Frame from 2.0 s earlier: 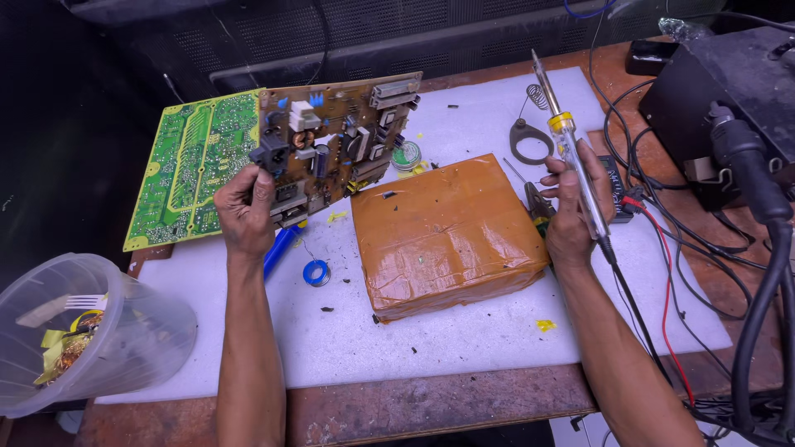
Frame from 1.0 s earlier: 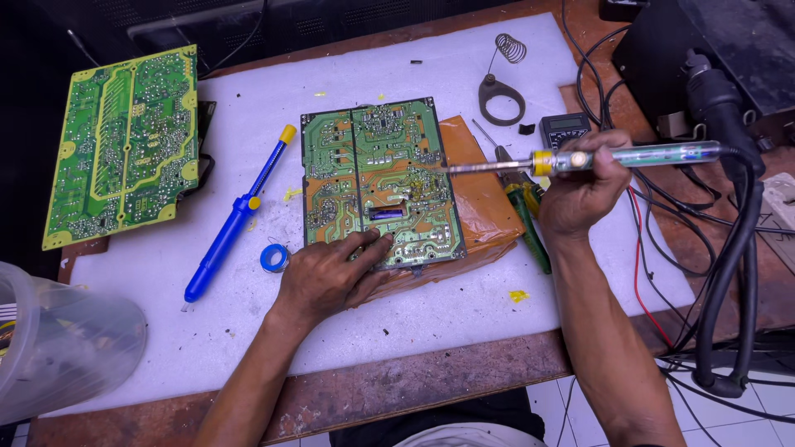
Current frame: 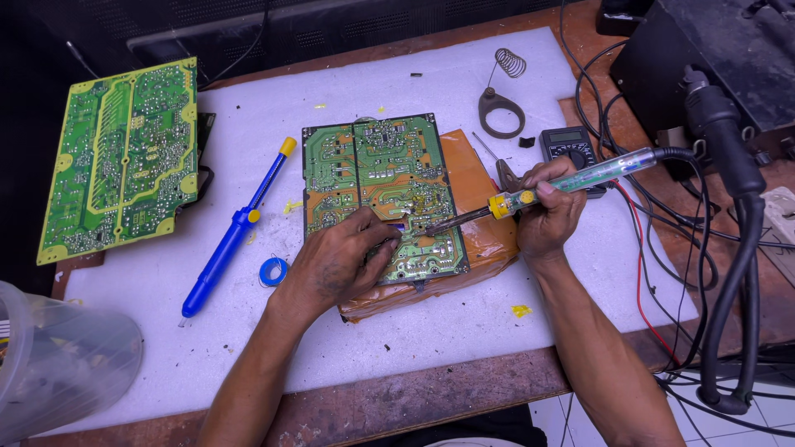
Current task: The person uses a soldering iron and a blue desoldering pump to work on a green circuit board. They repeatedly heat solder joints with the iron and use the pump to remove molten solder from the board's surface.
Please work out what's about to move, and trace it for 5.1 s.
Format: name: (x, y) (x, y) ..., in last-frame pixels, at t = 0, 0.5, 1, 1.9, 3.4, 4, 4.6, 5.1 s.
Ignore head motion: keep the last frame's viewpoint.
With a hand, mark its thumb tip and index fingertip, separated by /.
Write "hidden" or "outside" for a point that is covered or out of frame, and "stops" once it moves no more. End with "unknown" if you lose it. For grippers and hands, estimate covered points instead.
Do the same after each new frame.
left hand: (391, 245)/(394, 240) (392, 245)/(392, 238) (396, 247)/(392, 242) (390, 239)/(402, 229) (391, 237)/(405, 219) (393, 238)/(407, 219) (395, 236)/(408, 216) (391, 234)/(404, 213)
right hand: (545, 183)/(539, 187) (543, 184)/(540, 187) (541, 187)/(539, 188) (531, 194)/(539, 197) stops

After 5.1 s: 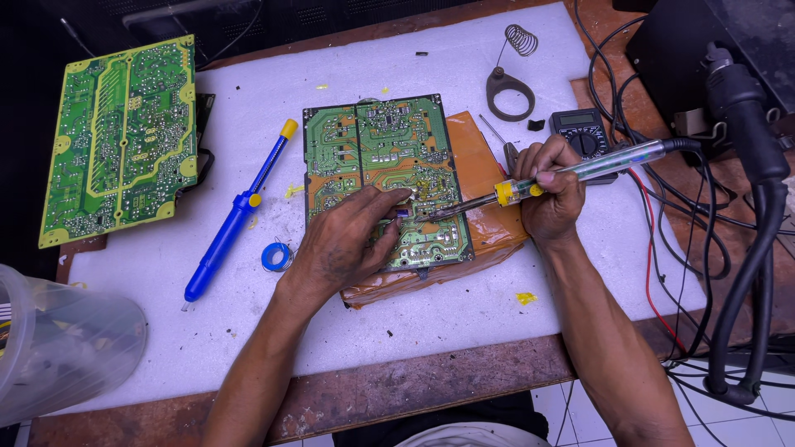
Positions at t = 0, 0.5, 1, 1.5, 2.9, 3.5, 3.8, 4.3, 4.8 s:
left hand: (396, 220)/(409, 198) (403, 224)/(416, 201) (403, 231)/(421, 205) (402, 234)/(420, 208) (301, 164)/(304, 145) (252, 213)/(239, 193) stops

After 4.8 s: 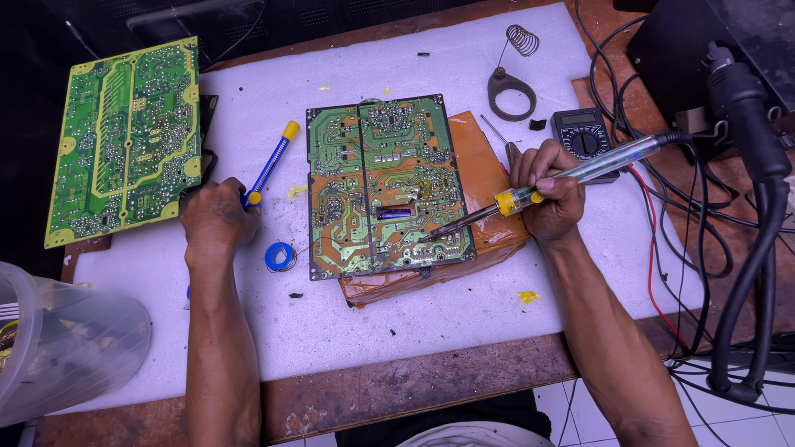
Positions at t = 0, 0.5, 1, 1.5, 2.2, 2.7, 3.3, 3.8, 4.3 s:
soldering iron with clear handle and yellow collar: (543, 189) (547, 185) (545, 186) (546, 187) (544, 182) (545, 182) (543, 182) (536, 150) (559, 230)
blue desoldering pump with yellow cap: (247, 202) (247, 202) (248, 202) (248, 201) (248, 201) (248, 202) (247, 203) (220, 180) (421, 309)
left hand: (248, 212)/(241, 193) (246, 212)/(240, 192) (248, 212)/(240, 193) (248, 213)/(240, 193) (249, 213)/(240, 194) (250, 212)/(240, 194) (251, 213)/(238, 193) (239, 184)/(215, 164) (430, 333)/(435, 279)
right hand: (539, 182)/(540, 182) (544, 180)/(544, 181) (542, 179)/(544, 179) (542, 179)/(544, 179) (541, 174)/(545, 175) (542, 172)/(546, 175) (541, 174)/(545, 176) (568, 144)/(541, 129) (619, 277)/(548, 229)

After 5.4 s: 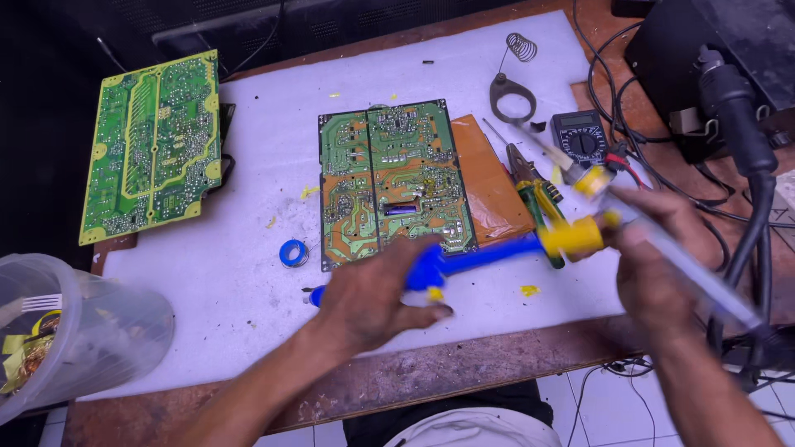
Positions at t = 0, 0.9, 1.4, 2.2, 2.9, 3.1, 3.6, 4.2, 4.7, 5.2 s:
soldering iron with clear handle and yellow collar: (621, 211) (522, 299) (528, 288) (525, 288) (638, 272) (574, 194) (592, 151) (628, 208) (647, 158) (691, 140)
blue desoldering pump with yellow cap: (432, 267) (346, 140) (354, 124) (384, 121) (377, 169) (425, 170) (478, 171) (511, 222) (520, 188) (552, 169)
left hand: (448, 314)/(435, 240) (332, 176)/(351, 110) (331, 146)/(356, 83) (372, 139)/(391, 82) (365, 208)/(384, 135) (438, 214)/(432, 137) (357, 322)/(339, 314) (317, 278)/(327, 260) (301, 322)/(298, 282) (290, 324)/(306, 306)
right hand: (624, 226)/(625, 194) (502, 292)/(501, 273) (503, 280)/(499, 266) (502, 281)/(499, 267) (623, 271)/(617, 239) (539, 274)/(558, 156) (574, 159)/(594, 138) (605, 226)/(627, 202) (625, 175)/(638, 152) (661, 154)/(674, 128)

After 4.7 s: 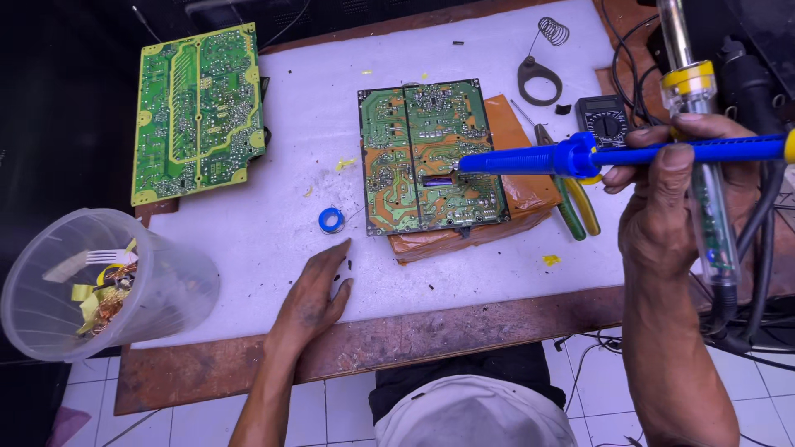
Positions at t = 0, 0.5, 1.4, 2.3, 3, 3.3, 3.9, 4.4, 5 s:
green and brown circuit board: (430, 156) (430, 156) (430, 156) (430, 156) (430, 156) (429, 157) (425, 109) (433, 79) (426, 110)
soldering iron with clear handle and yellow collar: (698, 130) (740, 114) (634, 95) (580, 214) (601, 186) (563, 180) (561, 149) (617, 138) (623, 148)
blue desoldering pump with yellow cap: (578, 156) (611, 138) (532, 165) (499, 279) (498, 250) (410, 227) (384, 99) (388, 53) (382, 127)
left hand: (348, 281)/(346, 244) (332, 285)/(348, 269) (522, 245)/(494, 134) (520, 331)/(499, 267) (526, 279)/(509, 238) (417, 251)/(412, 213) (382, 119)/(375, 80) (389, 68)/(380, 32) (374, 130)/(377, 105)
right hand: (679, 144)/(688, 125) (713, 126)/(724, 104) (620, 134)/(618, 101) (587, 253)/(555, 225) (629, 217)/(576, 194) (516, 226)/(545, 173) (508, 185)/(545, 144) (566, 167)/(603, 130) (580, 172)/(612, 135)

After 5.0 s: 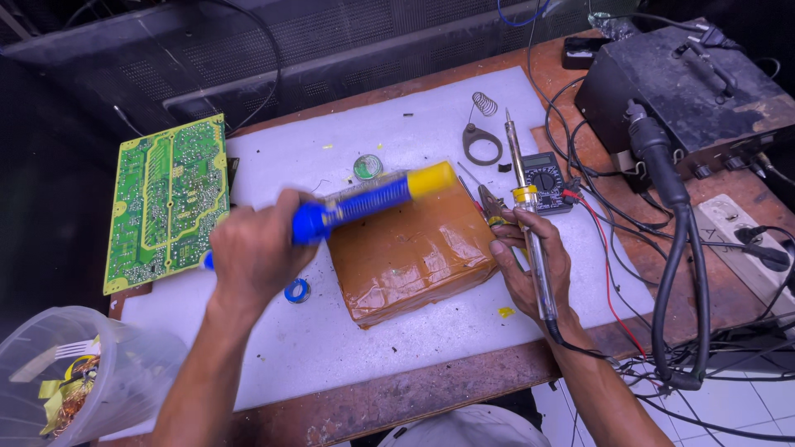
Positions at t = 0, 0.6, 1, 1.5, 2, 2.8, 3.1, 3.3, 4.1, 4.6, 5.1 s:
green and brown circuit board: (360, 196) (363, 242) stops
soldering iron with clear handle and yellow collar: (529, 221) (480, 290) (505, 327) (494, 331) (495, 338) (487, 344) stops
blue desoldering pump with yellow cap: (313, 222) (372, 343) (296, 302) (294, 232) (332, 193) (347, 197) (349, 213) (347, 215) (346, 214) (342, 211) (278, 250)
left hand: (307, 224)/(304, 206) (359, 317)/(365, 319) (281, 325)/(313, 295) (289, 250)/(285, 207) (349, 194)/(328, 177) (320, 220)/(359, 171) (330, 241)/(370, 193) (323, 241)/(370, 190) (324, 243)/(370, 195) (320, 235)/(364, 190) (305, 248)/(292, 241)
right hand: (498, 243)/(519, 211) (469, 293)/(466, 264) (486, 320)/(481, 303) (479, 326)/(472, 308) (475, 334)/(472, 310) (466, 337)/(470, 314) (468, 336)/(471, 315) (467, 336)/(471, 315) (467, 342)/(470, 320) (469, 336)/(470, 317) (470, 334)/(473, 314)

